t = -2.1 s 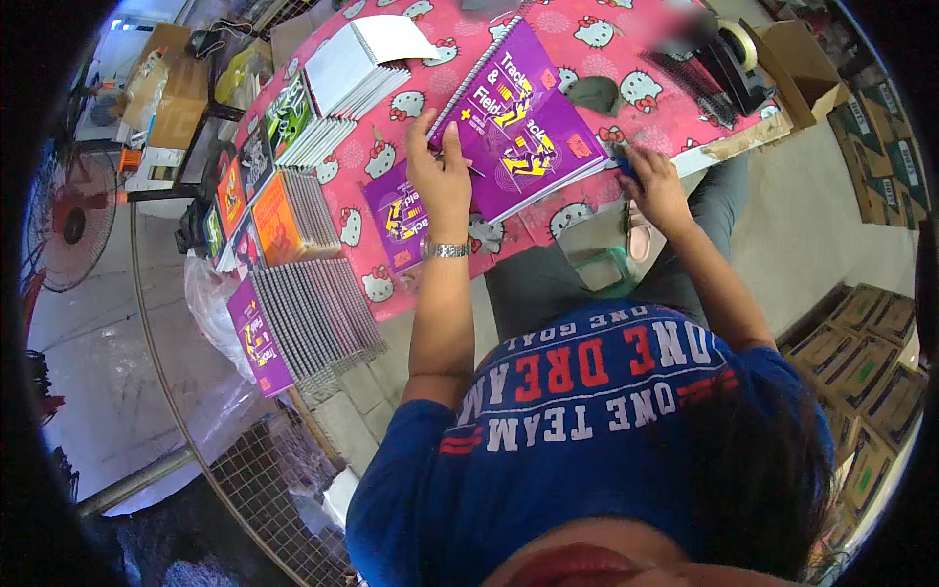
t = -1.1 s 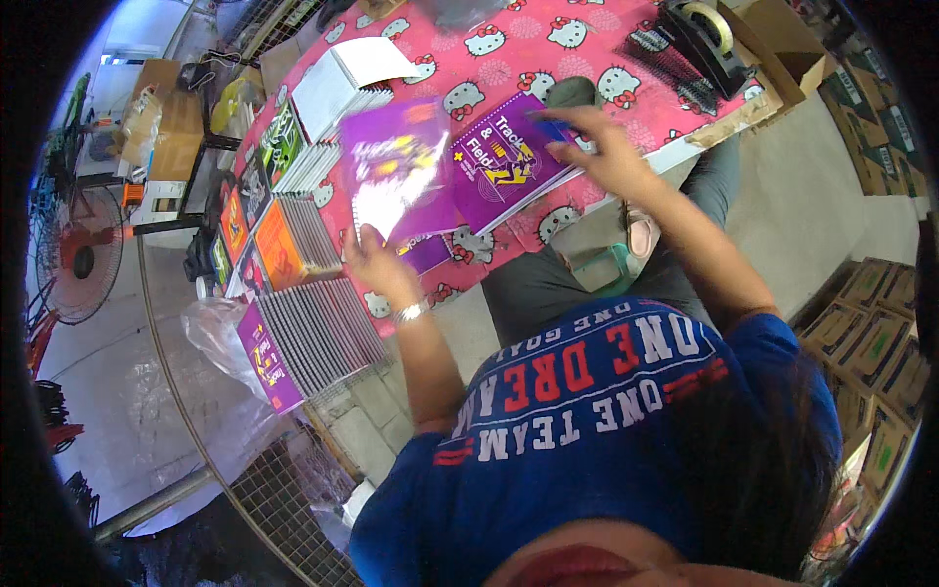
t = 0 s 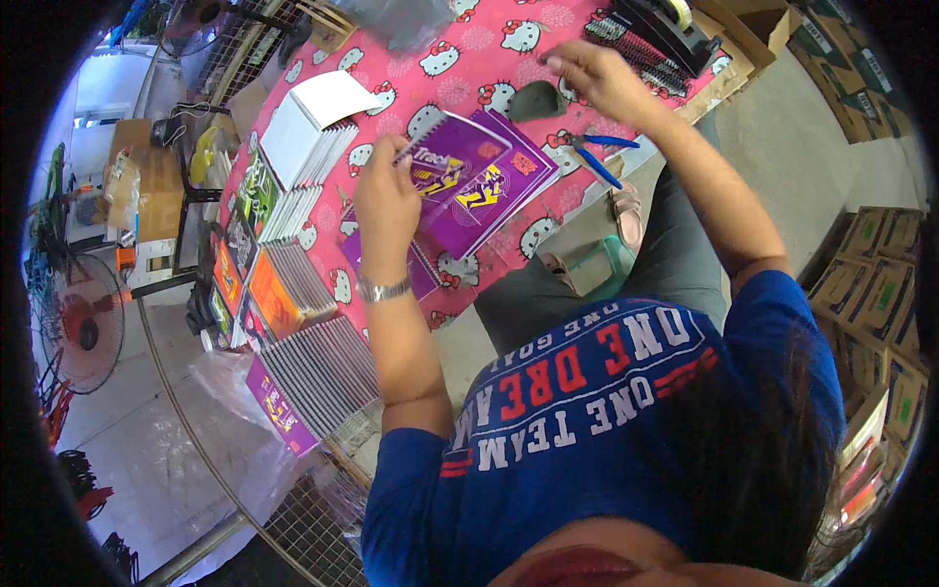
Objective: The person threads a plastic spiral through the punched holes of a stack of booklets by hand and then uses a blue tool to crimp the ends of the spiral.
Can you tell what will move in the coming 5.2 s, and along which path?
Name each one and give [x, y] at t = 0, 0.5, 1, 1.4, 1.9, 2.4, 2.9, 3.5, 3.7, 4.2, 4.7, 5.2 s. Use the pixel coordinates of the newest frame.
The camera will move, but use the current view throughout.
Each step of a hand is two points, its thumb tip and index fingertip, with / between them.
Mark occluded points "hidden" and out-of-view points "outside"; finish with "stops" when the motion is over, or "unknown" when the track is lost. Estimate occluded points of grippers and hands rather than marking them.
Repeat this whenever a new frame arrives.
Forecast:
dark green rubber pad: [536, 101] [536, 101] [536, 101] [536, 101] [533, 107] [531, 111] [499, 158] [482, 137] [466, 118] [440, 140] [412, 142] [402, 145]
purple Track & Field booklet: [453, 164] [440, 191] [438, 188] [436, 189] [430, 201] [434, 206] [437, 198] [439, 182] [441, 171] [453, 171] [443, 179] [459, 167]
black plastic spiral coil: [565, 62] [540, 138] [539, 147] [536, 160] [542, 157] [537, 170] [553, 195] [522, 172] [512, 160] [515, 156] [491, 154] [492, 152]
left hand: [406, 162]/[402, 147] [464, 169]/[436, 170] [462, 166]/[438, 170] [463, 167]/[443, 162] [470, 182]/[456, 165] [459, 200]/[428, 196] [478, 198]/[444, 182] [476, 182]/[442, 163] [448, 176]/[411, 160] [439, 176]/[409, 170] [412, 185]/[387, 184] [427, 174]/[404, 168]
right hand: [553, 66]/[546, 61] [492, 145]/[470, 134] [489, 155]/[473, 139] [502, 160]/[481, 140] [503, 145]/[479, 143] [545, 129]/[517, 105] [530, 184]/[493, 167] [493, 155]/[462, 155] [479, 124]/[440, 126] [458, 148]/[430, 149] [433, 152]/[405, 162] [425, 126]/[392, 137]

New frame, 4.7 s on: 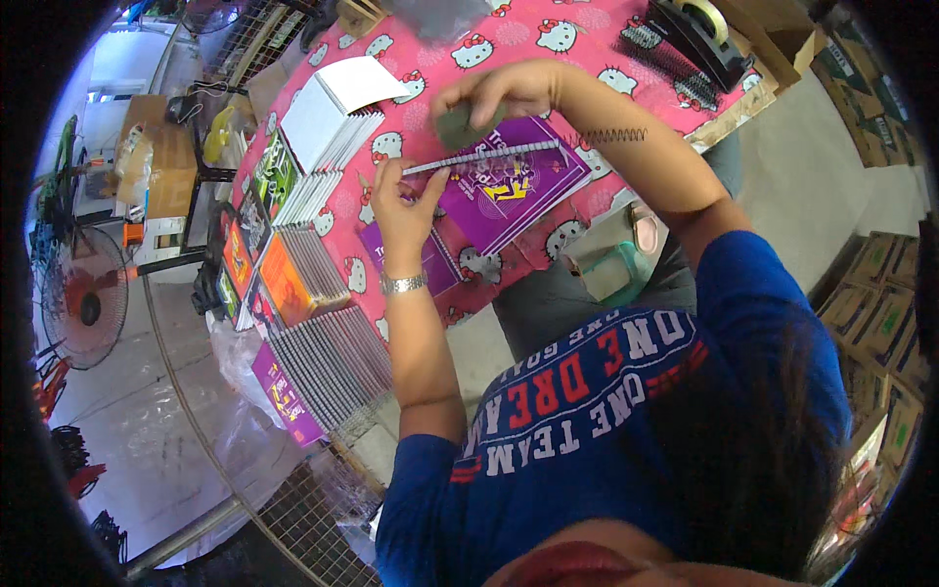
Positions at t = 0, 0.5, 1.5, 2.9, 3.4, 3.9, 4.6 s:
dark green rubber pad: [464, 125] [455, 126] [576, 85] stops
purple Track & Field booklet: [484, 167] [500, 158] [498, 140] [406, 251] stops
purple Track & Field booklet: [514, 188] [514, 188] [514, 188] [514, 188] [502, 150] [484, 169] [477, 173]
black plastic spiral coil: [531, 147] [533, 145] [485, 121] hidden hidden hidden hidden
black plastic spiral coil: hidden hidden hidden hidden [617, 36] [583, 136] [579, 159]
left hand: [445, 171]/[418, 168] [461, 161]/[437, 153] [436, 172]/[427, 167] [469, 146]/[464, 132] [450, 147]/[446, 133] [493, 157]/[472, 148] [518, 161]/[510, 144]
right hand: [476, 138]/[443, 147] [472, 111]/[433, 119] [622, 179]/[627, 142] [659, 61]/[665, 48] [608, 38]/[602, 30] [547, 133]/[529, 122] [540, 160]/[524, 123]

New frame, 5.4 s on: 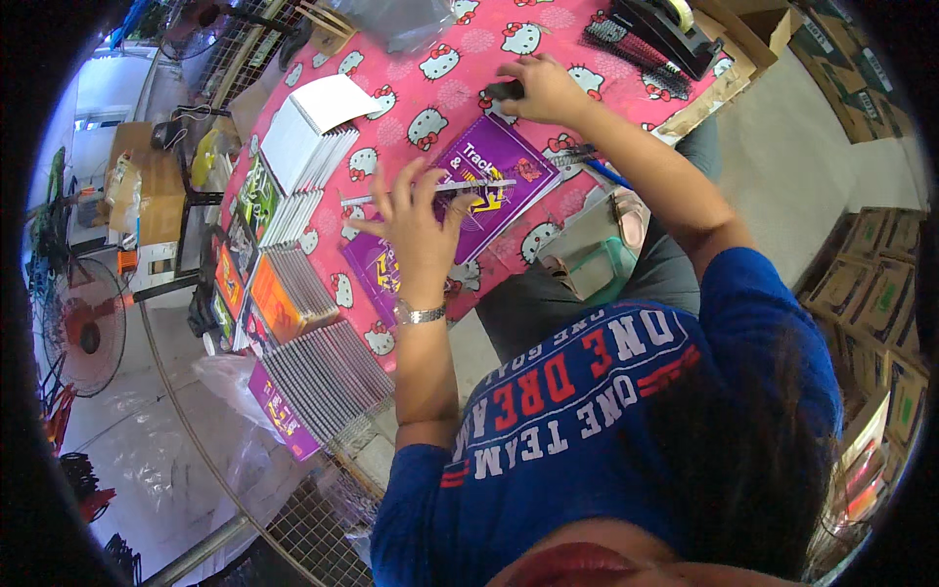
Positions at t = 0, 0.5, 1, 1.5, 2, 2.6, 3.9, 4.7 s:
blue-handled crimping pliers: [602, 167] [602, 167] [602, 167] hidden hidden hidden [586, 164] [399, 252]
dark green rubber pad: [506, 91] [498, 151] [470, 166] [452, 146] [442, 163] [429, 160] [538, 83] [538, 83]
purple Track & Field booklet: [437, 197] [442, 192] [441, 192] [453, 193] [462, 192] [469, 181] [425, 171] [439, 159]
black plastic spiral coil: [536, 170] [548, 187] [530, 182] [526, 171] [514, 170] [508, 162] [433, 118] [436, 124]
left hand: [468, 192]/[443, 180] [476, 191]/[449, 178] [479, 195]/[443, 173] [451, 193]/[411, 174] [441, 190]/[402, 173] [436, 184]/[415, 180] [398, 181]/[400, 182] [406, 198]/[395, 184]
right hand: [507, 105]/[504, 74] [511, 150]/[463, 147] [490, 171]/[461, 171] [459, 152]/[427, 149] [459, 152]/[420, 157] [446, 151]/[414, 159] [595, 176]/[592, 142] [441, 236]/[426, 205]

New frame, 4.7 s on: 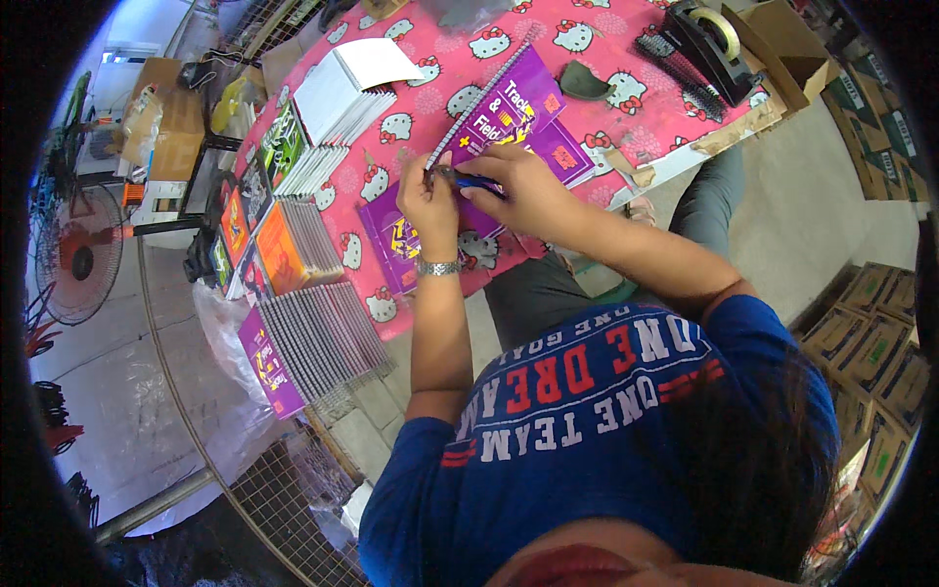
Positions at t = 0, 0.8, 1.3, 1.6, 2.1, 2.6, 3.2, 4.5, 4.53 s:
blue-handled crimping pliers: [469, 181] [613, 146] [671, 144] stops
dark green rubber pad: [584, 82] [584, 82] [584, 82] [584, 82] [584, 82] [584, 82] [584, 82] [571, 130] [561, 139]
purple Track & Field booklet: [502, 117] [403, 232] [412, 220] stops
purple Track & Field booklet: [546, 158] [546, 158] [546, 158] [533, 113] [509, 146] [513, 141] [508, 141] [505, 157] [504, 152]
black plastic spiral coil: [481, 100] [432, 219] [452, 224] stops
black plastic spiral coil: hidden hidden hidden [633, 60] [594, 128] [588, 139] [579, 149] [582, 175] [578, 172]
left hand: [439, 165]/[431, 149] [383, 282]/[371, 280] [496, 125]/[491, 117] [470, 127]/[468, 113] [510, 149]/[486, 140] [508, 145]/[484, 141] [509, 148]/[487, 143] [527, 175]/[496, 156] [529, 175]/[497, 157]
right hand: [473, 204]/[464, 171] [613, 154]/[615, 137] [667, 55]/[661, 45] [622, 58]/[610, 46] [564, 130]/[543, 114] [564, 135]/[533, 119] [575, 152]/[537, 133] [583, 139]/[525, 124] [573, 147]/[524, 132]

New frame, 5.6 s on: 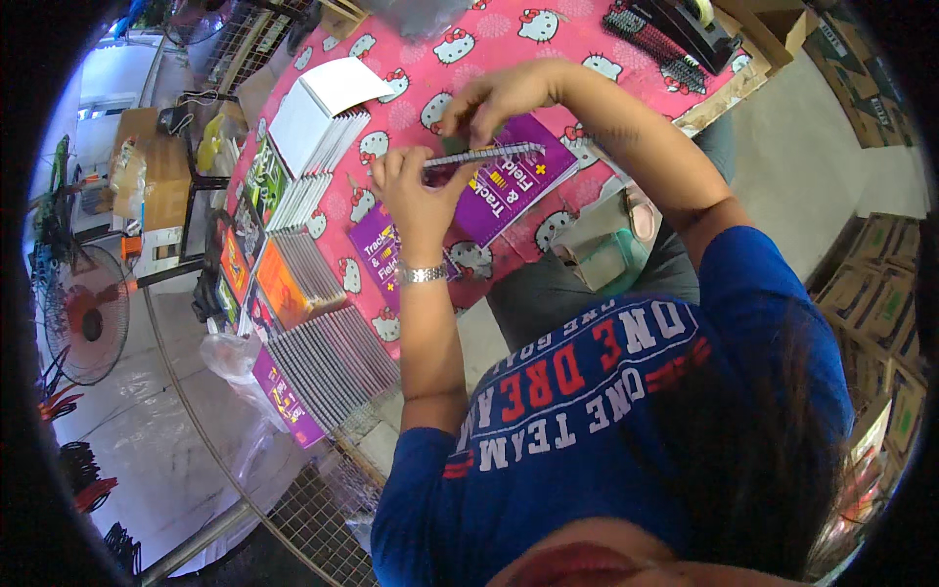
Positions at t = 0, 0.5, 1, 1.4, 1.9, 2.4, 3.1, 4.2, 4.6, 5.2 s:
blue-handled crimping pliers: hidden hidden hidden hidden [601, 156] [428, 237] [600, 156] [631, 156] [646, 156] [646, 156]
dark green rubber pad: [459, 141] [456, 123] [425, 129] [432, 122] [571, 74] stops
purple Track & Field booklet: [467, 164] [469, 163] [466, 152] [472, 158] [450, 139] [446, 127] [329, 271] [400, 253] stops
purple Track & Field booklet: [508, 182] [508, 182] [508, 182] [508, 182] [508, 182] [508, 182] [508, 182] [497, 193] [503, 188] [479, 194]
black plastic spiral coil: [534, 147] [524, 149] [489, 128] [486, 136] [425, 116] [423, 118] hidden hidden hidden hidden
left hand: [472, 170]/[430, 159] [482, 163]/[435, 154] [423, 169]/[406, 167] [423, 165]/[409, 160] [392, 177]/[395, 175] [402, 180]/[392, 172] [325, 215]/[326, 208] [522, 230]/[535, 227] [496, 143]/[493, 131] [498, 185]/[495, 169]
right hand: [479, 127]/[436, 132] [467, 140]/[434, 139] [433, 114]/[396, 124] [443, 109]/[409, 124] [600, 157]/[599, 115] [469, 225]/[442, 176] [611, 167]/[603, 132] [483, 151]/[474, 150] [647, 50]/[648, 38] [566, 158]/[548, 141]

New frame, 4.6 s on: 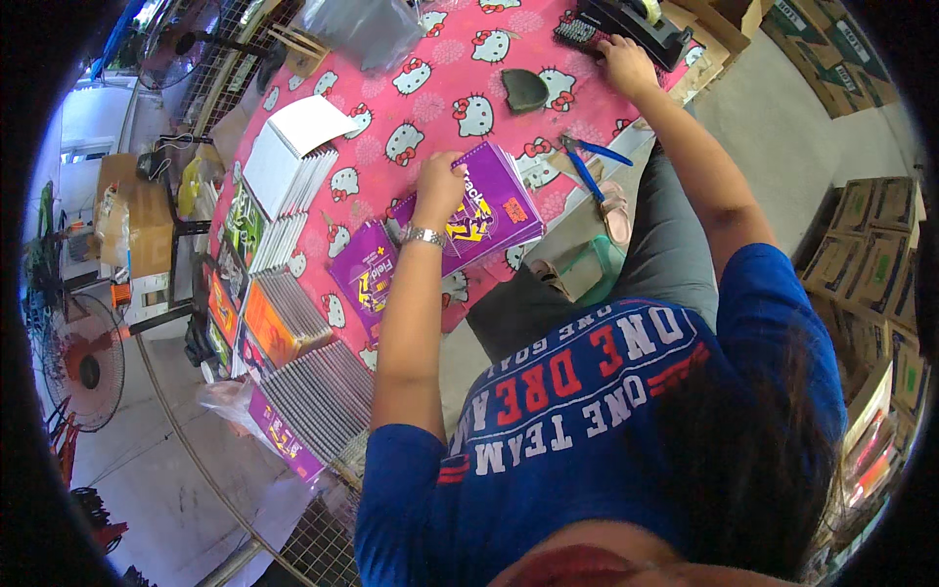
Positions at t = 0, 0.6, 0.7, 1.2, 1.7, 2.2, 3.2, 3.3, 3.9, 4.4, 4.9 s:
dark green rubber pad: [524, 90] [524, 90] [524, 90] [524, 90] [524, 90] [509, 104] [455, 196] [458, 195] [427, 194] [403, 197] [406, 196]
purple Track & Field booklet: [472, 208] [444, 219] [445, 222] [445, 232] [438, 230] [438, 235] [444, 221] [445, 222] [448, 222] [454, 211] [462, 212]
black plastic spiral coil: hidden [549, 154] [546, 167] [541, 194] [538, 203] [539, 212] [521, 204] [527, 203] [507, 201] [488, 191] [491, 197]
left hand: [461, 165]/[457, 154] [462, 208]/[457, 193] [473, 211]/[464, 198] [481, 218]/[467, 211] [496, 213]/[484, 197] [485, 224]/[464, 214] [450, 224]/[410, 219] [452, 224]/[411, 219] [445, 225]/[406, 219] [417, 224]/[389, 221] [426, 217]/[400, 214]
right hand: [602, 54]/[602, 42] [523, 175]/[504, 160] [524, 190]/[504, 175] [517, 201]/[499, 195] [513, 197]/[497, 168] [516, 124]/[500, 106] [479, 187]/[443, 189] [477, 200]/[447, 196] [450, 203]/[424, 203] [429, 198]/[399, 207] [420, 194]/[398, 202]

